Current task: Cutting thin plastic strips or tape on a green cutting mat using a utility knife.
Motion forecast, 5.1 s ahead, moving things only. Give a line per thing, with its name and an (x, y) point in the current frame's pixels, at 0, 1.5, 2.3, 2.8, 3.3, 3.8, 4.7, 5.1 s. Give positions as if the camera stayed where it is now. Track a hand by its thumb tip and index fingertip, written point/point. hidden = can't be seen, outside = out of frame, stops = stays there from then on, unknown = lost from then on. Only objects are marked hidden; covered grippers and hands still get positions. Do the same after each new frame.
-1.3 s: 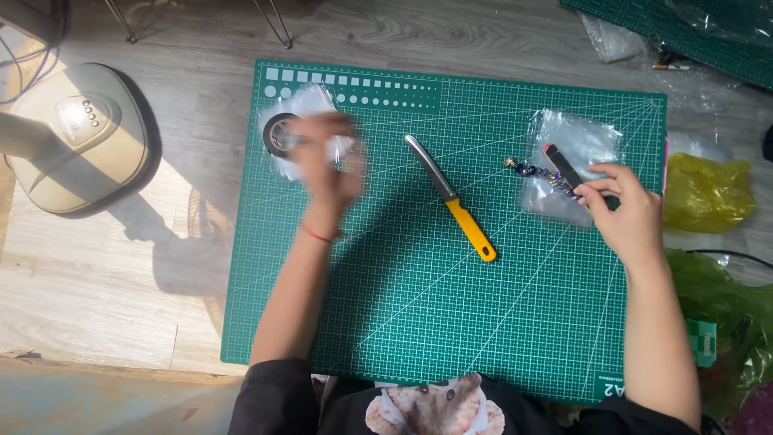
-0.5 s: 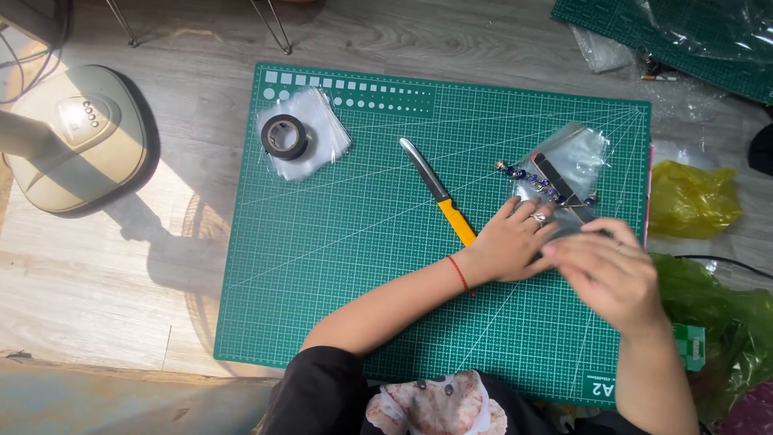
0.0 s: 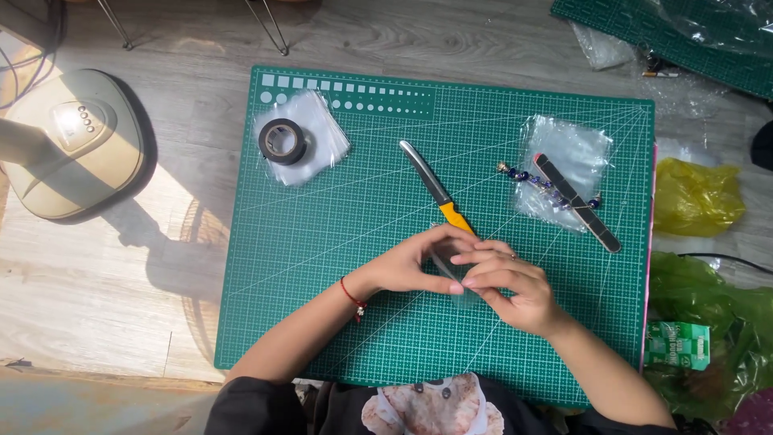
small clear plastic bag: (457, 266) (422, 259) (429, 256) (435, 251) (433, 252) (432, 254) (420, 251) (421, 251)
left hand: (467, 294)/(484, 245) (430, 264)/(426, 235) (435, 255)/(421, 234) (429, 247)/(429, 227) (437, 266)/(434, 240) stops
right hand: (467, 286)/(460, 286) (458, 256)/(465, 271) (451, 255)/(462, 270) (464, 249)/(474, 265) (456, 253)/(471, 257) (460, 253)/(458, 254) (433, 280)/(434, 259) (431, 284)/(434, 259)

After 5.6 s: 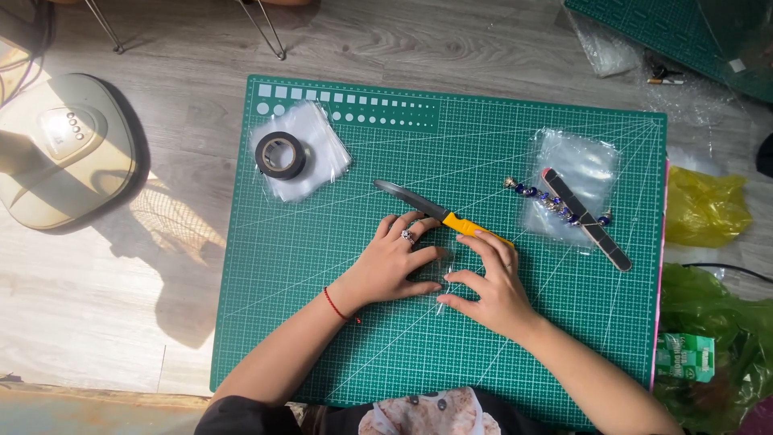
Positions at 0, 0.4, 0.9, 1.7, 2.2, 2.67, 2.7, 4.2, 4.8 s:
small clear plastic bag: (428, 271) (425, 272) (421, 264) (427, 259) (430, 261) (430, 260) (431, 260) (423, 257) (417, 257)
left hand: (441, 287)/(439, 254) (441, 289)/(440, 255) (427, 281)/(425, 217) (429, 277)/(420, 253) (427, 276)/(415, 250) (426, 277)/(410, 250) (427, 276)/(410, 250) (408, 251)/(381, 218) (404, 252)/(380, 221)
right hand: (438, 298)/(451, 279) (434, 292)/(452, 272) (440, 290)/(450, 254) (436, 294)/(432, 280) (437, 298)/(435, 268) (447, 291)/(434, 267) (447, 290)/(434, 267) (437, 299)/(432, 267) (433, 303)/(419, 268)

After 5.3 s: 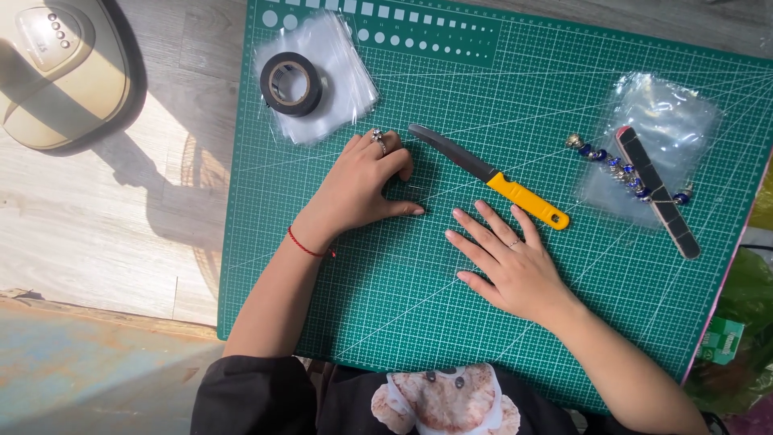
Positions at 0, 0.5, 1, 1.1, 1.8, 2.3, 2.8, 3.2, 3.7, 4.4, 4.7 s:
yellow-handled knife: (494, 179) (494, 179) (494, 179) (494, 179) (494, 179) (494, 179) (494, 179) (494, 179) (494, 179) (503, 194) (564, 268)
small clear plastic bag: (442, 222) (444, 226) (444, 226) (444, 226) (447, 226) (444, 228) (445, 236) (443, 238) (449, 238) (449, 239) (446, 233)
left hand: (419, 216)/(399, 180) (459, 223)/(431, 203) (457, 234)/(434, 202) (456, 232)/(434, 201) (452, 230)/(434, 200) (455, 226)/(458, 209) (464, 266)/(469, 254) (453, 287)/(476, 257) (475, 272)/(480, 253) (473, 261)/(478, 240) (475, 254)/(472, 233)
right hand: (458, 276)/(444, 236) (457, 278)/(450, 238) (455, 279)/(449, 239) (455, 280)/(449, 240) (476, 255)/(472, 239) (469, 256)/(482, 226) (468, 271)/(479, 211) (466, 280)/(473, 204) (474, 283)/(471, 203) (504, 215)/(503, 186) (571, 290)/(570, 266)

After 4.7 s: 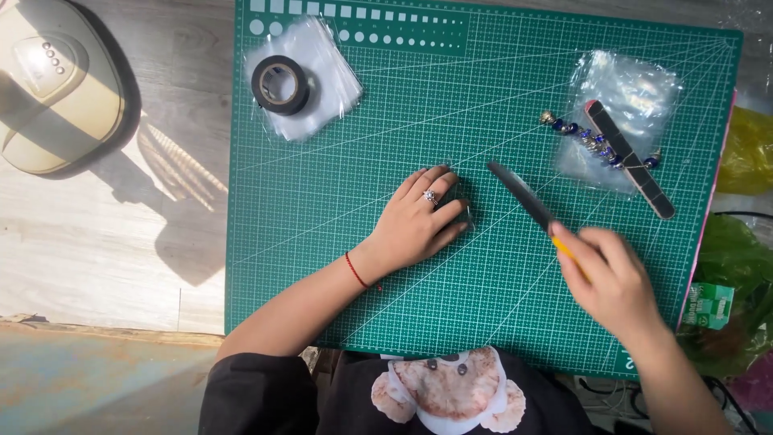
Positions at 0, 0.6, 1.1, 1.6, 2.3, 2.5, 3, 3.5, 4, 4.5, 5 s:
yellow-handled knife: (552, 232) (507, 270) (498, 252) (492, 246) (498, 249) (493, 241) (487, 230) (487, 205) (497, 189) stops
small clear plastic bag: (438, 208) (440, 207) (442, 207) (442, 205) (444, 205) (444, 205) (443, 204) (442, 204) (442, 207) (442, 203) (458, 167)
left hand: (468, 225)/(463, 205) (471, 223)/(462, 205) (474, 225)/(468, 196) (475, 226)/(467, 187) (475, 226)/(462, 183) (475, 226)/(464, 181) (476, 227)/(463, 178) (473, 227)/(462, 179) (475, 255)/(476, 183) (467, 221)/(480, 203) (428, 160)/(479, 142)
right hand: (561, 253)/(557, 229) (513, 289)/(508, 268) (503, 274)/(499, 252) (496, 262)/(491, 245) (503, 270)/(500, 254) (497, 256)/(492, 241) (489, 244)/(487, 228) (489, 221)/(487, 205) (477, 217)/(481, 215) (725, 323)/(721, 311) (748, 193)/(693, 169)

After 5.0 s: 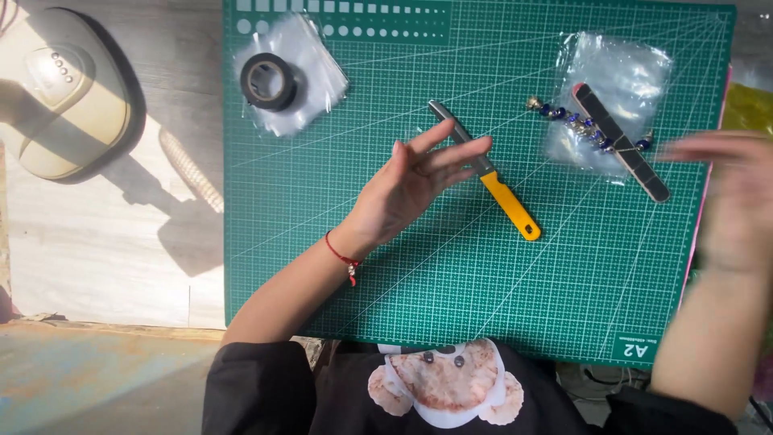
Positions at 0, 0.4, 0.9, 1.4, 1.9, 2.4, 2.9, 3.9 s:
black tape roll: (267, 81) (267, 81) (256, 84) (277, 80) (283, 86) stops
small clear plastic bag: (435, 151) (347, 111) (302, 76) (295, 76) (294, 75) (294, 75) (294, 75) hidden
small clear plastic bag: hidden hidden hidden hidden hidden hidden (608, 105) (599, 126)
left hand: (404, 145)/(452, 123) (262, 84)/(275, 24) (240, 84)/(228, 80) (261, 76)/(250, 74) (245, 65)/(234, 50) (246, 64)/(234, 51) (237, 65)/(229, 50) (602, 216)/(595, 169)
right hand: (736, 165)/(682, 144) (348, 87)/(349, 86) (303, 60)/(309, 45) (307, 60)/(306, 41) (326, 107)/(326, 71) (464, 238)/(459, 218) (588, 182)/(593, 147) (623, 127)/(611, 130)

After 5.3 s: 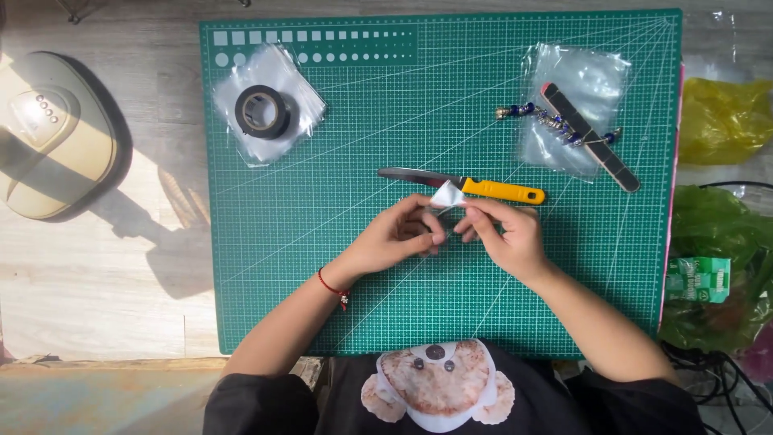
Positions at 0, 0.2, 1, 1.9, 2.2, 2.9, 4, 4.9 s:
small clear plastic bag: (444, 220) (438, 226) (429, 235) (434, 243) (433, 241) (434, 229) (427, 231) (422, 231)
left hand: (438, 241)/(446, 207) (437, 238)/(437, 218) (426, 251)/(417, 216) (431, 255)/(412, 235) (429, 250)/(410, 237) (419, 242)/(409, 213) (425, 233)/(427, 220) (426, 234)/(425, 218)
right hand: (471, 211)/(456, 203) (469, 218)/(454, 211) (455, 233)/(475, 241) (456, 229)/(476, 240) (456, 228)/(479, 240) (462, 217)/(482, 235) (441, 252)/(444, 246) (445, 232)/(433, 227)

